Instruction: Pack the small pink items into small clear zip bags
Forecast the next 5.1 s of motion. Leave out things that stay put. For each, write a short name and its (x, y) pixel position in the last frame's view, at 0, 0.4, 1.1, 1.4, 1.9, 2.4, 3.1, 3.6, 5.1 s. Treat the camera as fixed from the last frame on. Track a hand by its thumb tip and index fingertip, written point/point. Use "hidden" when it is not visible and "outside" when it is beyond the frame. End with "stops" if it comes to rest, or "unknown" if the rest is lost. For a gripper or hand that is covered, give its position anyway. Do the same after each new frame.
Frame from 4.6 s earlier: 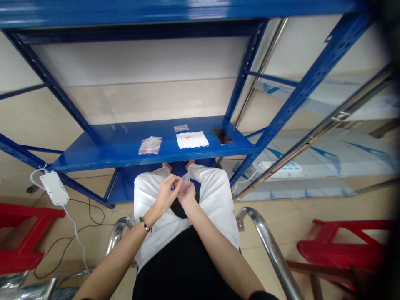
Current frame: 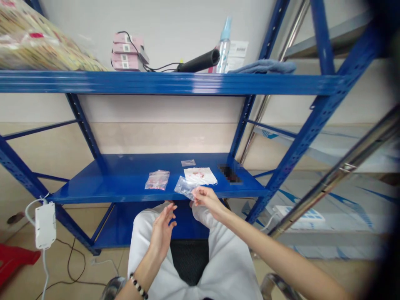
small clear zip bag: (186, 187) (190, 158) (189, 162) stops
small clear zip bag: hidden hidden hidden (158, 176) (179, 208) (189, 220) (196, 232) (192, 233) (187, 225)
left hand: (168, 209)/(173, 206) (175, 212)/(180, 215) (170, 211)/(173, 213) (167, 207)/(171, 209) (167, 209)/(184, 216) (185, 222)/(180, 221) (196, 230)/(197, 232) (195, 233)/(195, 237) (182, 219)/(183, 218)
right hand: (192, 192)/(194, 194) (194, 156)/(195, 156) (171, 175)/(167, 169) (164, 171)/(162, 173) (178, 200)/(179, 204) (199, 217)/(196, 222) (195, 226)/(196, 231) (192, 227)/(192, 233) (193, 225)/(191, 223)

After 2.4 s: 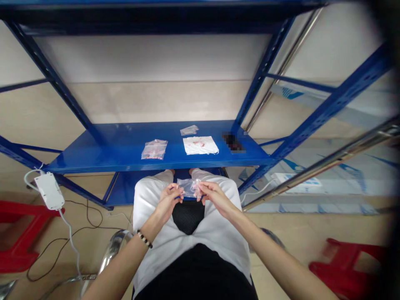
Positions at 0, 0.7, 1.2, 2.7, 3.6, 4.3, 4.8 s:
small clear zip bag: (188, 187) (194, 198) (191, 198) (186, 191) (190, 192) (189, 201) (189, 197)
left hand: (183, 189)/(179, 188) (195, 196)/(195, 198) (194, 199)/(194, 202) (181, 186)/(182, 185) (186, 191)/(185, 189) (189, 198)/(192, 190) (187, 198)/(189, 184)
right hand: (198, 185)/(195, 189) (193, 193)/(195, 196) (190, 194)/(191, 198) (192, 192)/(190, 189) (207, 183)/(195, 181) (198, 193)/(190, 194) (196, 191)/(189, 190)

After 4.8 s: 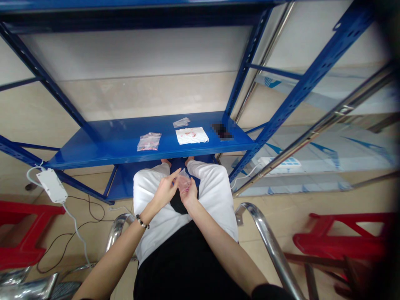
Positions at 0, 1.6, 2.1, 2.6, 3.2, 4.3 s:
small clear zip bag: (183, 180) (169, 166) (169, 166) (167, 166) (175, 154) (181, 121)
left hand: (180, 179)/(182, 168) (165, 167)/(163, 163) (164, 166)/(163, 163) (164, 167)/(162, 163) (164, 167)/(163, 162) (165, 169)/(167, 167)
right hand: (190, 176)/(183, 175) (203, 110)/(199, 113) (198, 113)/(196, 121) (200, 106)/(195, 116) (184, 159)/(184, 148) (156, 140)/(156, 134)

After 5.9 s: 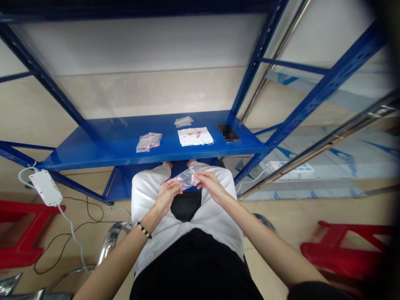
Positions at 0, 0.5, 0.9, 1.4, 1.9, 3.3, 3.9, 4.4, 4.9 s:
small clear zip bag: (186, 178) (186, 180) (185, 179) (188, 177) (188, 178) (187, 188) (185, 189) (186, 189) (179, 186)
left hand: (184, 184)/(182, 181) (183, 184)/(182, 181) (182, 182)/(180, 176) (183, 181)/(182, 186) (182, 183)/(184, 187) (192, 191)/(189, 192) (185, 183)/(188, 191) (187, 186)/(187, 191) (184, 193)/(184, 197)
right hand: (194, 174)/(193, 176) (193, 177)/(195, 177) (193, 176)/(193, 177) (192, 178)/(193, 180) (193, 175)/(194, 179) (185, 189)/(188, 191) (184, 187)/(188, 192) (185, 186)/(189, 191) (188, 190)/(185, 182)

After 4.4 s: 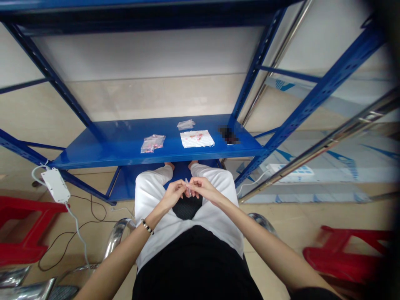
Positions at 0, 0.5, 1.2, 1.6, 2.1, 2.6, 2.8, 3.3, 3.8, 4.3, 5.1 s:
small clear zip bag: (188, 188) (181, 185) (186, 179) (189, 178) (190, 186) (186, 186) (187, 185) (187, 183) (183, 173) stops
left hand: (189, 185)/(189, 190) (185, 192)/(185, 196) (183, 181)/(184, 181) (184, 180)/(184, 182) (187, 187)/(187, 178) (183, 185)/(188, 175) (183, 184)/(188, 175) (178, 178)/(179, 171) (172, 173)/(172, 168) stops
right hand: (187, 185)/(190, 190) (190, 190)/(187, 181) (192, 184)/(191, 170) (202, 169)/(191, 170) (200, 181)/(191, 183) (193, 185)/(188, 185) (193, 184)/(189, 186) unknown

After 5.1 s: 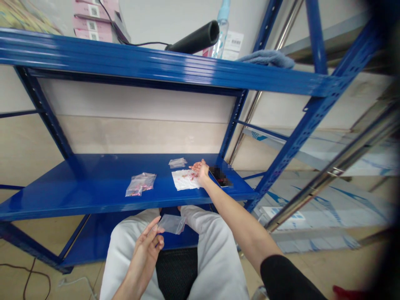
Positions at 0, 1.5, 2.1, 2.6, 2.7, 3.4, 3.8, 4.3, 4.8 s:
small clear zip bag: (173, 223) (177, 161) stops
small clear zip bag: hidden hidden (136, 182) (145, 168) (144, 169) (152, 169) (176, 246) (174, 244) (176, 253)
left hand: (158, 227)/(158, 216) (168, 230)/(171, 231) (167, 236)/(173, 234) (167, 231)/(169, 232) (166, 231)/(169, 231) (160, 226)/(166, 223) (175, 238)/(179, 234) (174, 238)/(172, 232) (181, 242)/(180, 248)
right hand: (203, 159)/(198, 164) (182, 159)/(185, 156) (134, 188)/(138, 187) (146, 165)/(146, 172) (146, 169)/(145, 173) (154, 169)/(153, 169) (180, 237)/(180, 236) (185, 238)/(184, 239) (180, 247)/(180, 250)

